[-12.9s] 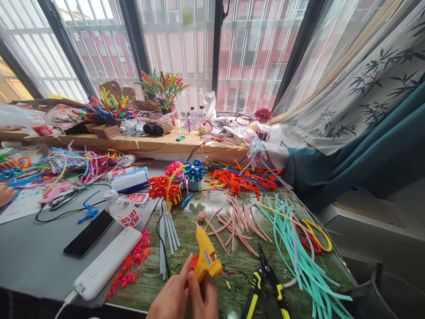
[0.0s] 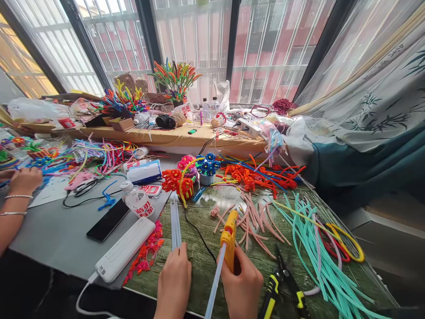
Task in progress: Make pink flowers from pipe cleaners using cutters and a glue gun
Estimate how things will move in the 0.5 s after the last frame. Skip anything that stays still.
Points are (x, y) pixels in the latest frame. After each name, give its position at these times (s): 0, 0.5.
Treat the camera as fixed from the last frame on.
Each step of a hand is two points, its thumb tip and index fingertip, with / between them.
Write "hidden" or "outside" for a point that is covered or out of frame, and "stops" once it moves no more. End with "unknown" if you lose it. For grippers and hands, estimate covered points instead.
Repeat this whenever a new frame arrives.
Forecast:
left hand: (182, 257)/(187, 246) (171, 252)/(171, 243)
right hand: (222, 250)/(226, 259) (218, 251)/(225, 268)

